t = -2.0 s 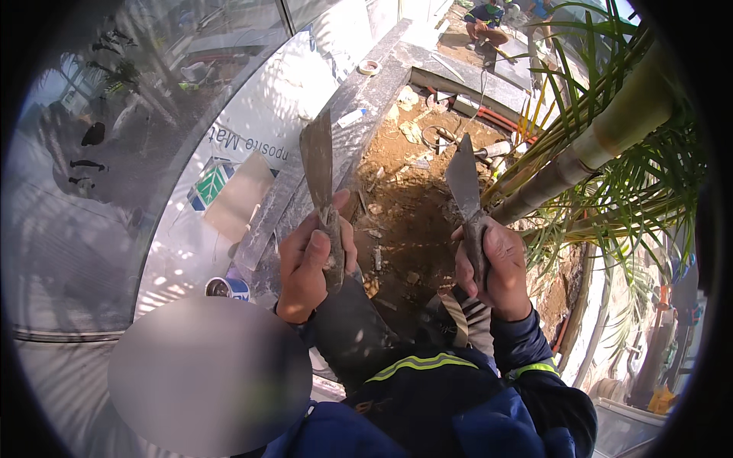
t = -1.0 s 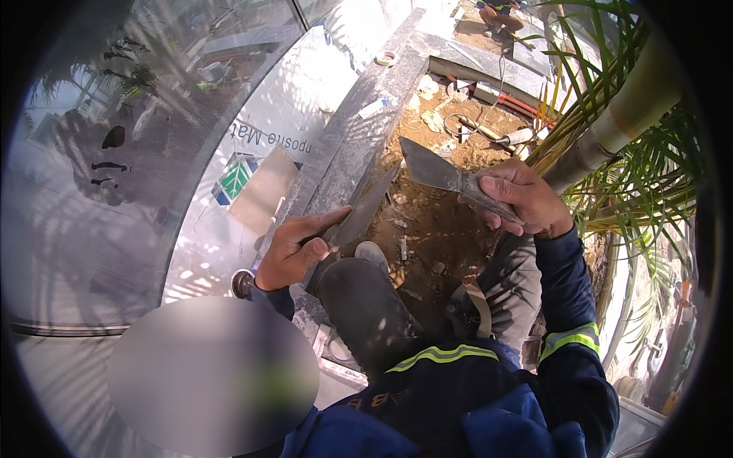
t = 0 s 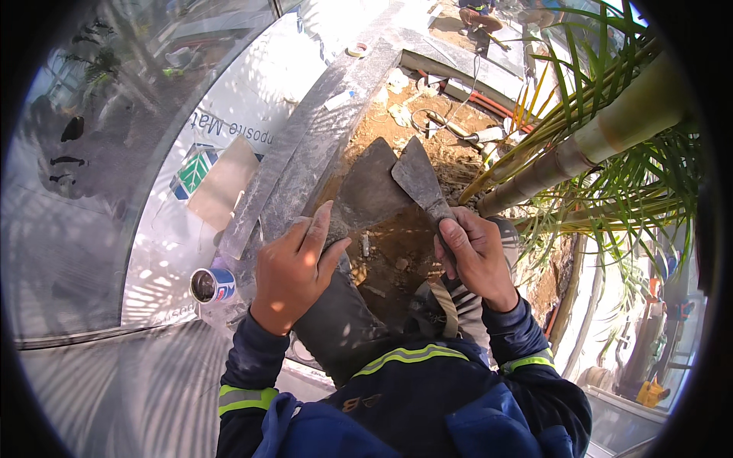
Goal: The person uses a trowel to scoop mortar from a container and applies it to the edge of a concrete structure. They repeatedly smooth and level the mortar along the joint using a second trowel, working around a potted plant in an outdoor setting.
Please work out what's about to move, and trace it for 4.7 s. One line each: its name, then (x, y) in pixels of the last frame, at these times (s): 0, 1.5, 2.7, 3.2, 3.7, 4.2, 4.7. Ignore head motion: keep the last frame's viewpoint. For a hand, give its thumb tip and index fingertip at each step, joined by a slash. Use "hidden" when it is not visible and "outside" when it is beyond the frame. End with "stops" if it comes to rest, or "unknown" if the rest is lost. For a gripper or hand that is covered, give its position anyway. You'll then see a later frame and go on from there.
wide metal scraper trowel: (361, 197) (389, 189) (357, 190) (361, 191) (309, 154) (335, 186) (340, 165)
narrow metal scraper trowel: (428, 195) (428, 209) (375, 119) (375, 126) (375, 177) (404, 133) (378, 192)
left hand: (340, 246)/(326, 208) (361, 242)/(364, 202) (339, 238)/(320, 199) (349, 240)/(336, 198) (304, 204)/(300, 176) (320, 232)/(311, 199) (348, 226)/(333, 188)
right hand: (445, 218)/(436, 233) (446, 218)/(407, 248) (380, 190)/(383, 158) (388, 199)/(392, 150) (396, 210)/(396, 165) (379, 191)/(382, 165) (380, 216)/(382, 180)

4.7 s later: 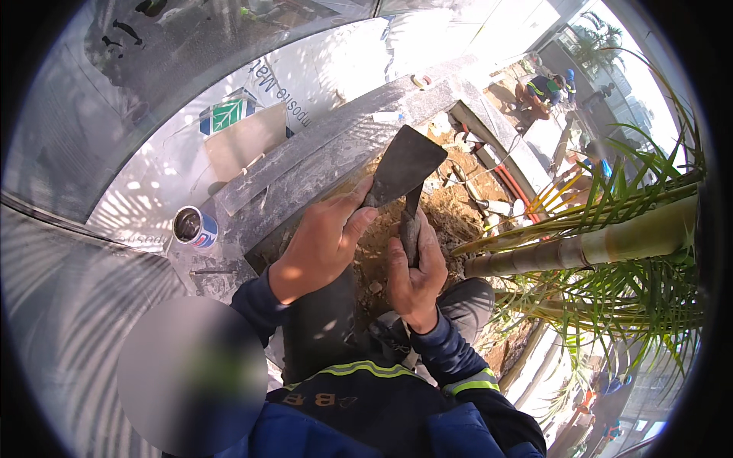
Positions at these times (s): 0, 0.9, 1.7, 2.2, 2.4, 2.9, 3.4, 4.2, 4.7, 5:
wide metal scraper trowel: (395, 174) (375, 164) (368, 175) (390, 203) (329, 168) (322, 190) (339, 196) (358, 225) (338, 204) (329, 200)
narrow metal scraper trowel: (411, 212) (459, 205) (427, 211) (390, 222) (450, 214) (405, 196) (430, 209) (421, 316) (574, 299) (601, 278)
left hand: (379, 229)/(377, 191) (355, 199)/(342, 156) (349, 221)/(334, 184) (338, 226)/(337, 200) (319, 207)/(308, 172) (301, 207)/(339, 208) (306, 211)/(339, 209) (324, 228)/(336, 197) (319, 213)/(320, 193) (309, 212)/(308, 193)
right hand: (404, 233)/(419, 203) (441, 237)/(438, 226) (433, 243)/(411, 243) (418, 253)/(394, 257) (466, 240)/(431, 245) (412, 226)/(411, 243) (448, 220)/(447, 251) (450, 320)/(455, 306) (544, 308)/(566, 303) (568, 272)/(597, 282)

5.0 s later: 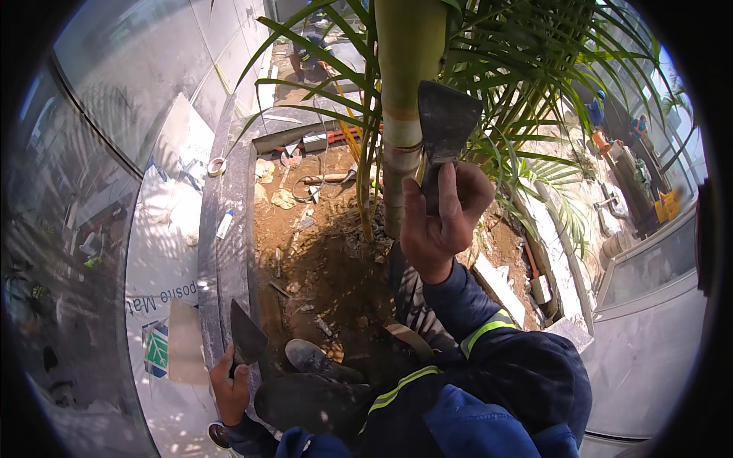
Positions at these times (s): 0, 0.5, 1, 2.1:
wide metal scraper trowel: (245, 340) (259, 340) (198, 336) (183, 318)
narrow metal scraper trowel: (443, 143) (418, 125) (315, 295) (232, 301)
left hand: (243, 364)/(233, 349) (255, 363)/(248, 348) (216, 345)/(212, 334) (181, 322)/(202, 330)
right hand: (412, 182)/(438, 159) (428, 168)/(415, 142) (336, 301)/(328, 293) (226, 314)/(236, 327)

